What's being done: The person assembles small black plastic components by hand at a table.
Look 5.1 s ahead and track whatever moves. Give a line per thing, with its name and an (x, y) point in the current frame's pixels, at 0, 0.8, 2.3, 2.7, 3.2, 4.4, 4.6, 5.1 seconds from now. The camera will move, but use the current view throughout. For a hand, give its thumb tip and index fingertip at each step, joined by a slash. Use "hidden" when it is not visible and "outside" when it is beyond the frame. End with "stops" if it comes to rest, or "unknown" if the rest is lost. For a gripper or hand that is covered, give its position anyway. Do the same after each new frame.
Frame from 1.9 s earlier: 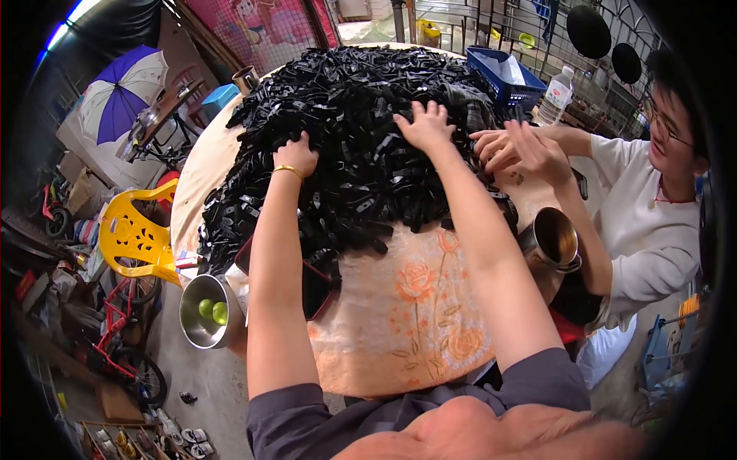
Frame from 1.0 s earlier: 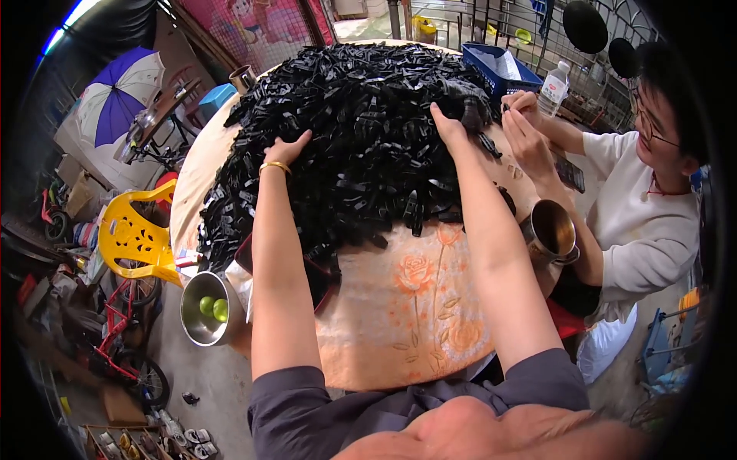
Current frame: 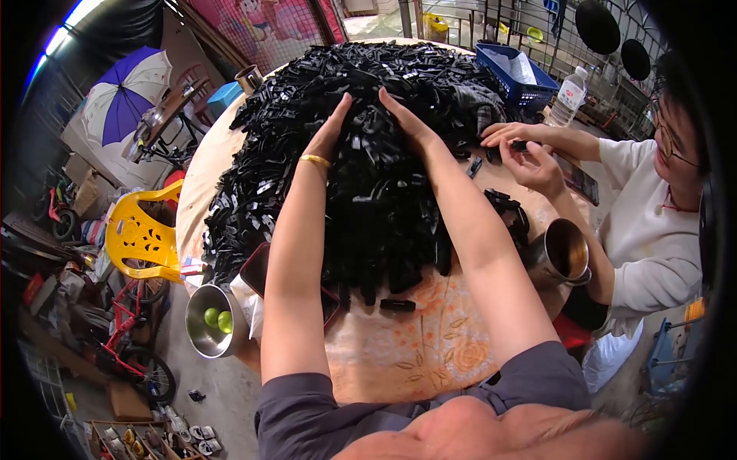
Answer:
bunch of black plastic parts: (374, 195) (409, 295) stops
black plastic clip: hidden hidden hidden hidden (410, 240) (420, 259) (435, 310) (435, 310)
left hand: (345, 91)/(363, 109) (348, 180)/(343, 167) (373, 211)/(368, 198) (385, 228)/(367, 218) (397, 248)/(396, 229) (415, 269)/(414, 253) (423, 277)/(420, 265) (344, 228)/(336, 203)
right hand: (383, 86)/(360, 107) (362, 188)/(354, 169) (386, 349)/(372, 339) (434, 251)/(428, 248) (425, 234)/(421, 230) (439, 244)/(438, 231) (454, 242)/(462, 232) (432, 249)/(429, 240)

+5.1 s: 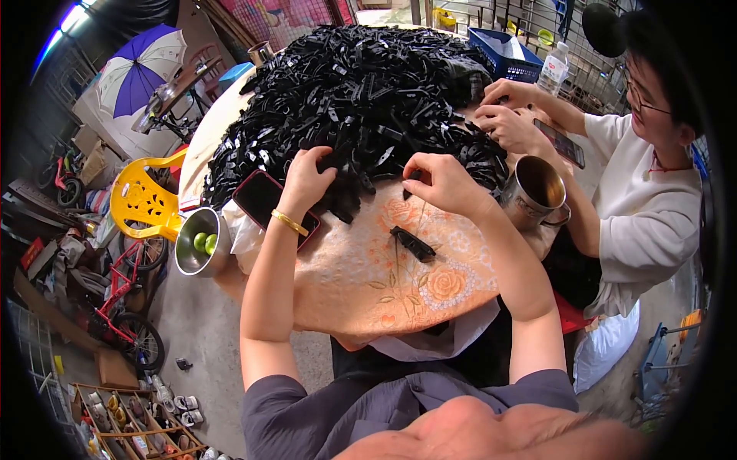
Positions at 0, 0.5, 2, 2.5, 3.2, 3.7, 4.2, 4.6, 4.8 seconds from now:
black plastic clip: hidden (383, 167) (427, 230) (427, 230) (427, 230) (427, 230) hidden hidden hidden
black plastic clip: hidden hidden hidden (369, 176) (377, 184) (390, 176) (419, 219) (428, 233) (428, 233)
left hand: (332, 167)/(326, 147) (359, 159)/(372, 152) (334, 183)/(337, 174) (358, 157)/(368, 156) (368, 162)/(385, 172) (387, 189)/(385, 167) (412, 231)/(417, 203) (318, 200)/(321, 187) (329, 178)/(332, 167)
right hand: (409, 182)/(408, 175) (398, 172)/(390, 159) (412, 179)/(416, 173) (404, 164)/(402, 148) (397, 183)/(389, 175) (398, 176)/(396, 151) (399, 176)/(394, 171) (379, 209)/(380, 191) (378, 207)/(376, 191)

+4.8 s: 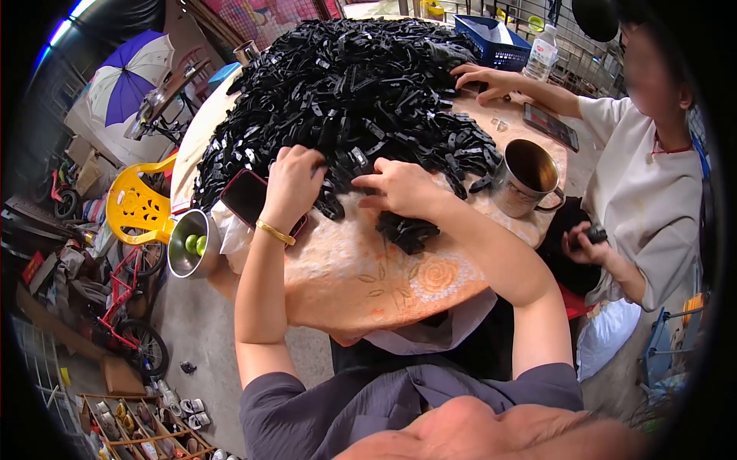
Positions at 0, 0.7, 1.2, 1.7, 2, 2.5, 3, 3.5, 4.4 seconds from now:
black plastic clip: hidden (374, 165) (373, 161) (373, 161) (372, 163) (408, 219) (442, 271) stops
black plastic clip: hidden hidden hidden hidden hidden hidden (367, 164) (372, 164) (411, 210)
left hand: (318, 172)/(320, 161) (353, 158)/(365, 153) (369, 170)/(373, 155) (349, 151)/(366, 149) (374, 175)/(372, 152) (402, 229)/(407, 206) (344, 173)/(352, 163) (357, 159)/(365, 164) (405, 216)/(407, 200)
right hand: (368, 200)/(366, 183) (376, 168)/(369, 153) (379, 163)/(378, 145) (380, 168)/(384, 154) (378, 171)/(377, 149) (383, 170)/(377, 158) (385, 167)/(380, 151) (379, 173)/(373, 157) (403, 132)/(410, 113)

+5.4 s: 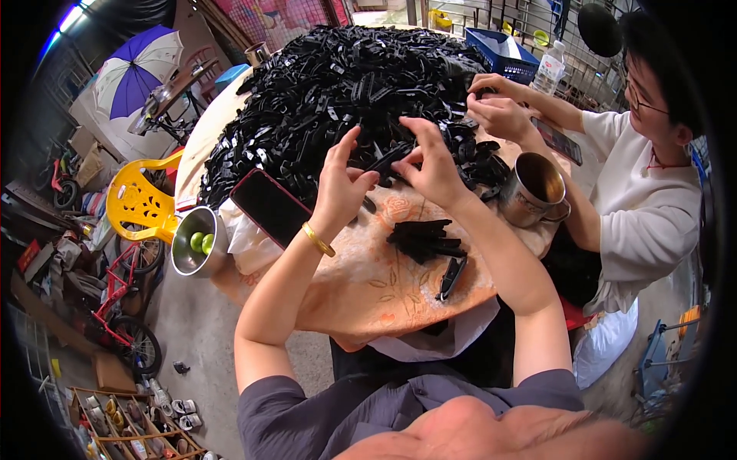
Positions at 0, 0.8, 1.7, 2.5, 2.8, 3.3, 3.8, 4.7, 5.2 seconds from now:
black plastic clip: (387, 161) (385, 165) (374, 168) (385, 172) (407, 193) (429, 273) stops
black plastic clip: hidden hidden hidden hidden hidden (386, 171) (381, 166) (388, 169) (399, 237)
left hand: (369, 173)/(353, 131) (389, 192)/(381, 161) (380, 175)/(375, 155) (388, 181)/(392, 158) (406, 204)/(413, 187) (388, 180)/(385, 156) (362, 164)/(366, 163) (385, 172)/(384, 162) (394, 201)/(393, 195)
right hand: (400, 160)/(403, 128) (403, 176)/(396, 145) (393, 163)/(392, 167) (395, 184)/(389, 160) (409, 150)/(407, 141) (396, 174)/(392, 163) (399, 171)/(396, 150) (395, 178)/(391, 161) (393, 179)/(381, 170)

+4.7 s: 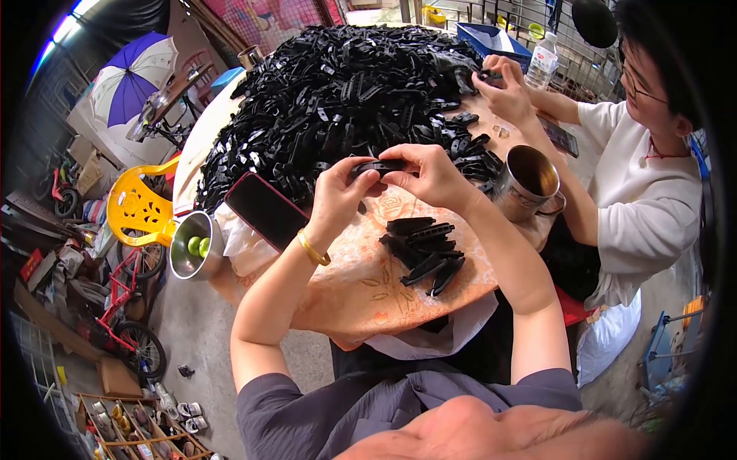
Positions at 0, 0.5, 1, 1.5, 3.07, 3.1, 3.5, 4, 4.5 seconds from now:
black plastic clip: (379, 168) (393, 235) (393, 235) (393, 235) hidden hidden hidden hidden hidden
black plastic clip: hidden hidden (380, 176) (376, 168) (408, 229) (408, 229) (408, 229) hidden hidden
left hand: (376, 171)/(376, 162) (387, 199)/(386, 193) (365, 181)/(376, 161) (360, 161)/(362, 160) (394, 190)/(391, 175) (392, 187)/(387, 168) (371, 170)/(378, 164) (355, 163)/(359, 155) (354, 165)/(360, 159)
right hand: (387, 177)/(383, 160) (386, 178)/(374, 169) (386, 183)/(376, 173) (387, 164)/(381, 144) (411, 163)/(420, 155) (403, 162)/(411, 155) (406, 182)/(412, 168) (400, 179)/(391, 171) (396, 184)/(387, 162)

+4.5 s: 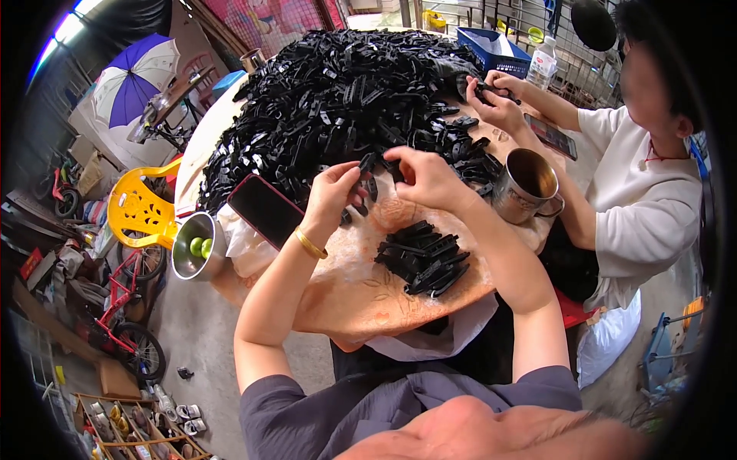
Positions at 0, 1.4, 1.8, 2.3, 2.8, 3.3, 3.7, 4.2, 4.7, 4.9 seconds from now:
black plastic clip: (371, 170) (385, 228) stops
black plastic clip: hidden (305, 151) (368, 168) (378, 170) (402, 214) (419, 228) stops
black plastic clip: hidden hidden hidden hidden hidden hidden (402, 140) (381, 170) (389, 170) (391, 169)
left hand: (358, 167)/(363, 161) (310, 158)/(299, 143) (363, 171)/(361, 161) (377, 178)/(376, 159) (402, 213)/(406, 200) (383, 146)/(392, 134) (386, 139)/(390, 132) (383, 174)/(383, 157) stops
right hand: (399, 186)/(390, 164) (382, 199)/(370, 190) (394, 172)/(388, 167) (386, 181)/(381, 162) (403, 155)/(403, 154) (406, 168)/(406, 167) (409, 143)/(408, 132) (389, 161)/(384, 157) (392, 185)/(391, 161) (392, 185)/(394, 167)

